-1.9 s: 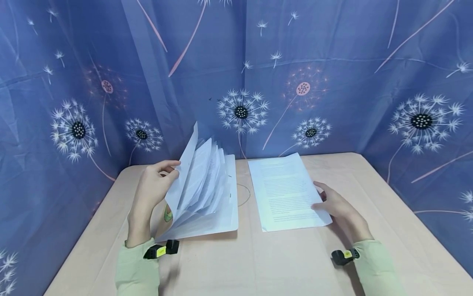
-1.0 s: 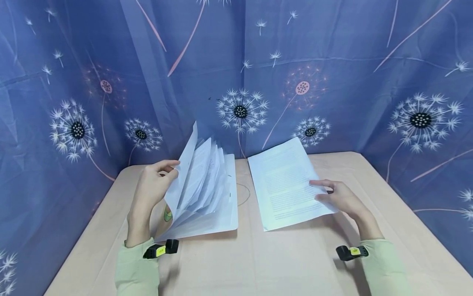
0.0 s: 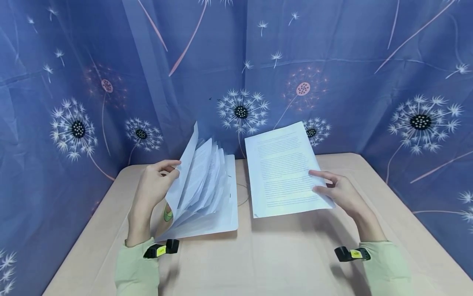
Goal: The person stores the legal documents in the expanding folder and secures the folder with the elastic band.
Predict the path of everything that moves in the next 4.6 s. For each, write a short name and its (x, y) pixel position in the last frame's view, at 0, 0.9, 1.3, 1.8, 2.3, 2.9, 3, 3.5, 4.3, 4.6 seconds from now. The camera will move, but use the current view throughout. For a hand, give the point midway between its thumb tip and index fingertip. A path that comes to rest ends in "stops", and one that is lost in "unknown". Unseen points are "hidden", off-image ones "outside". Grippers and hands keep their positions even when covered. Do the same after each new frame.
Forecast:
white printed document: (285, 172) (277, 168) (271, 170) (263, 177) (257, 182) (255, 182) (254, 181) (250, 178) (241, 180) (239, 182)
right hand: (314, 179) (304, 178) (298, 180) (289, 185) (282, 188) (277, 186) (276, 186) (276, 187) (261, 184) (256, 185)

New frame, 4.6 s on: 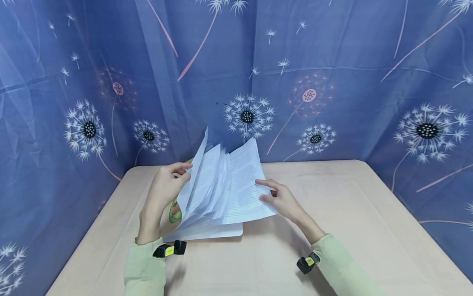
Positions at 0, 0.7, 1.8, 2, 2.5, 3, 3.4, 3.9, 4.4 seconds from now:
white printed document: (243, 186) (239, 190) (236, 192) (234, 194) (231, 198) (225, 204) (226, 204) hidden hidden
left hand: (192, 170) (192, 170) (193, 170) (193, 170) (195, 170) (197, 171) (199, 172) (207, 174) (216, 179)
right hand: (260, 189) (249, 194) (244, 196) (242, 197) (234, 200) (228, 205) (230, 204) (245, 202) (253, 202)

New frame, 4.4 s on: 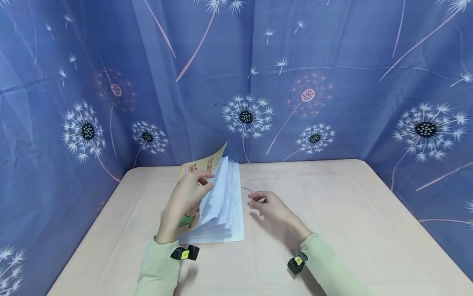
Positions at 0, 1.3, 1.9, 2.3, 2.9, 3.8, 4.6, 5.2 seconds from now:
thin dark elastic loop: (250, 197) (250, 197) (250, 197) (250, 197) (248, 196) (239, 194) (232, 194) (229, 195)
left hand: (215, 180) (228, 212) (217, 203) stops
right hand: (252, 202) (256, 198) (256, 193) (259, 194) (252, 196) (241, 190) (232, 190) (228, 193)

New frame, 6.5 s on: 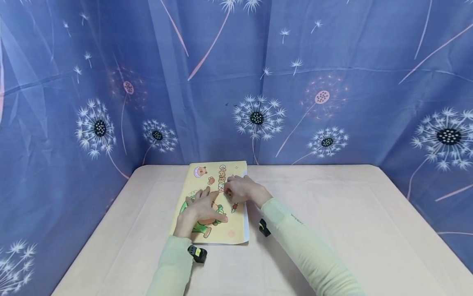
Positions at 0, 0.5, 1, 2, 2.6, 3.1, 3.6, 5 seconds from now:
right hand: (230, 196) (230, 198) (234, 200) (233, 197) (245, 197) (245, 193) stops

